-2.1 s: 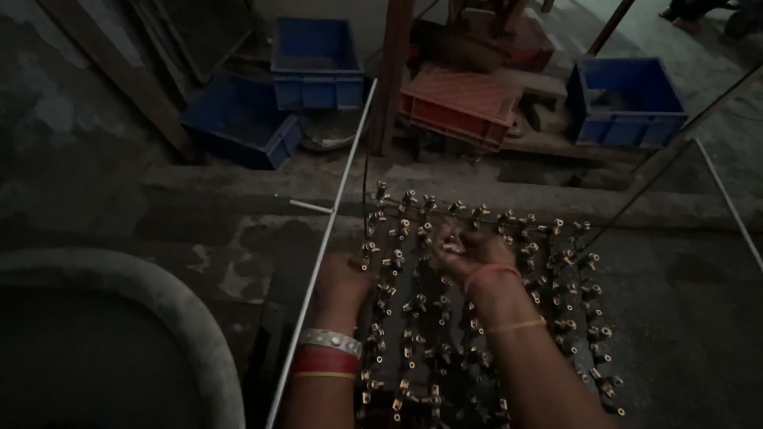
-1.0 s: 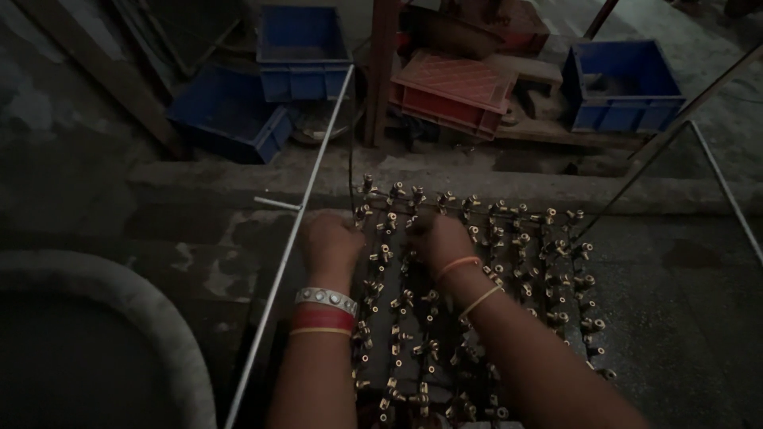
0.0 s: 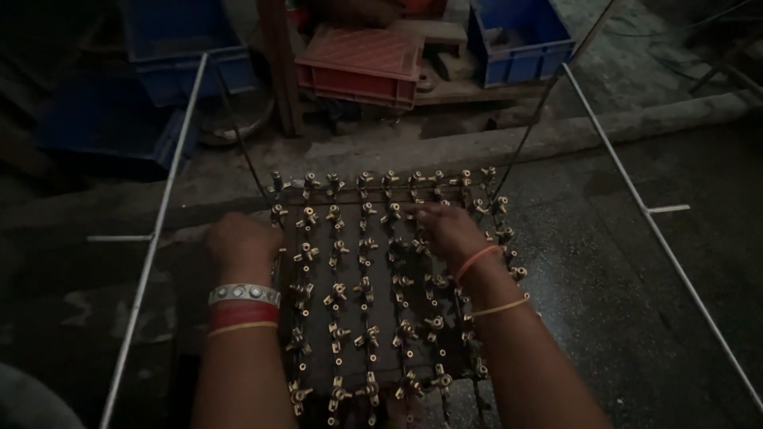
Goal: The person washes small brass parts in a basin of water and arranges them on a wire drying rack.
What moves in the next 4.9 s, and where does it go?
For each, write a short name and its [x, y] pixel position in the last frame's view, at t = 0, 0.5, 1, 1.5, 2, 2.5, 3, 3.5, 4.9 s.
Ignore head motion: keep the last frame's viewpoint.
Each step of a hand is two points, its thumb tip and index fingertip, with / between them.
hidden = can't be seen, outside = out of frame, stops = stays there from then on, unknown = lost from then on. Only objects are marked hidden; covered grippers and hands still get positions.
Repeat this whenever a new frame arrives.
handful of small brass parts: hidden hidden hidden [470, 225] [449, 232] [428, 239] [406, 247] [410, 338] hidden
left hand: [277, 231]/[252, 238] [294, 218]/[259, 224] [304, 221]/[304, 215] [316, 180]/[311, 176] [353, 215]/[350, 216] [362, 222]/[354, 213] [391, 247]/[408, 241] [399, 325]/[416, 315] [415, 211]/[411, 208]
right hand: [423, 210]/[408, 208] [386, 225]/[393, 215] [437, 208]/[424, 205] [479, 204]/[465, 208] [466, 210]/[459, 204] [408, 229]/[421, 224] [411, 234]/[401, 227] [420, 326]/[412, 302] [434, 214]/[441, 211]

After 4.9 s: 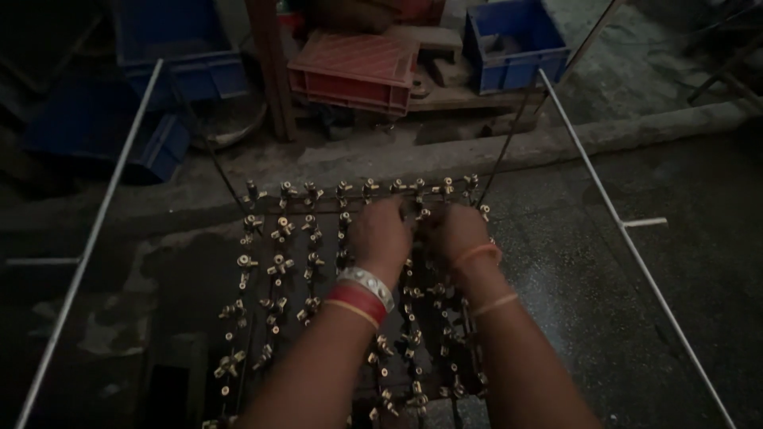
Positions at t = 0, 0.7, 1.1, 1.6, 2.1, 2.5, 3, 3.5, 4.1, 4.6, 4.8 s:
handful of small brass parts: hidden hidden [304, 225] [331, 222] hidden hidden hidden hidden hidden [397, 257] [352, 257]
left hand: [407, 220]/[403, 216] [378, 224]/[379, 209] [326, 225]/[317, 210] [346, 217]/[349, 211] [386, 235]/[384, 240] [380, 238]/[380, 240] [379, 231]/[378, 236] [384, 235]/[384, 237] [378, 231]/[378, 230] [404, 247]/[401, 244] [377, 249]/[376, 246]
right hand: [427, 223]/[434, 220] [440, 218]/[449, 213] [457, 221]/[461, 215] [449, 215]/[457, 205] [458, 222]/[459, 222] [448, 219]/[461, 214] [418, 236]/[428, 230] [434, 258]/[440, 249] [427, 264]/[437, 258] [409, 260]/[411, 245] [447, 245]/[450, 237]

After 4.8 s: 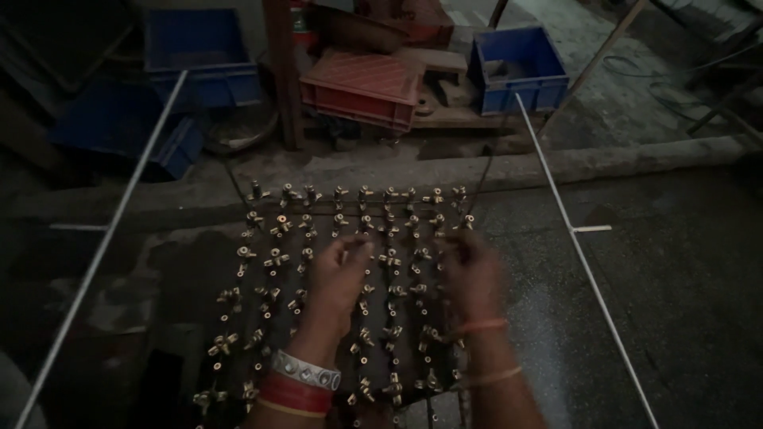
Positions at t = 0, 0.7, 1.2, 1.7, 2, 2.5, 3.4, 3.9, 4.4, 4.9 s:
handful of small brass parts: [349, 253] [335, 276] [373, 261] [336, 264] [331, 270] hidden hidden hidden hidden hidden
left hand: [372, 245]/[372, 244] [319, 251]/[348, 253] [347, 247]/[377, 237] [353, 252]/[353, 253] [351, 260]/[352, 264] outside outside outside outside outside
right hand: [438, 245]/[441, 238] [473, 230]/[487, 237] [391, 245]/[390, 227] [483, 191]/[493, 187] [482, 188]/[491, 188] [356, 225]/[361, 213] outside outside outside outside

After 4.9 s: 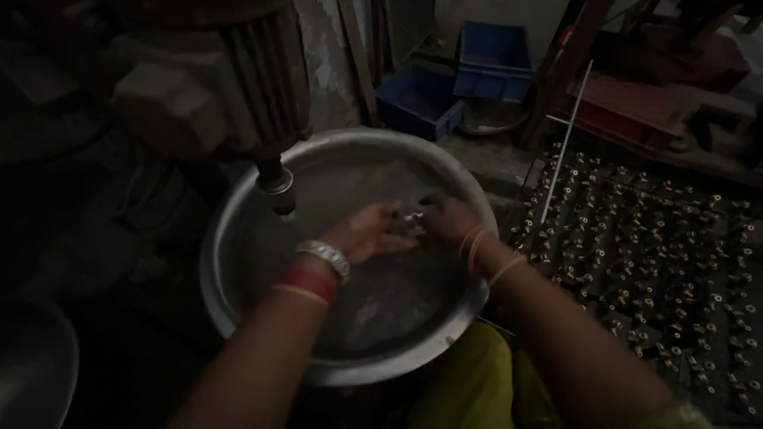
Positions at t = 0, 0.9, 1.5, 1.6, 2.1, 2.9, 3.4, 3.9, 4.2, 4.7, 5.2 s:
handful of small brass pins: [411, 220] hidden hidden hidden hidden [327, 290] [404, 203] [385, 247] [374, 272] [356, 315] [326, 267]
left hand: [392, 201]/[403, 205] [402, 224]/[384, 244] [347, 293]/[342, 281] [350, 293]/[349, 281] [346, 288]/[343, 274] [338, 288]/[330, 261] [395, 194]/[393, 190] [338, 301]/[338, 284] [350, 300]/[346, 293] [355, 285]/[356, 291] [319, 260]/[335, 260]
right hand: [417, 222]/[418, 213] [396, 327]/[393, 321] [375, 324]/[368, 311] [373, 322]/[366, 310] [359, 312]/[356, 302] [342, 286]/[338, 262] [414, 212]/[408, 195] [356, 295]/[345, 284] [363, 306]/[363, 299] [347, 306]/[353, 304] [336, 264]/[338, 263]

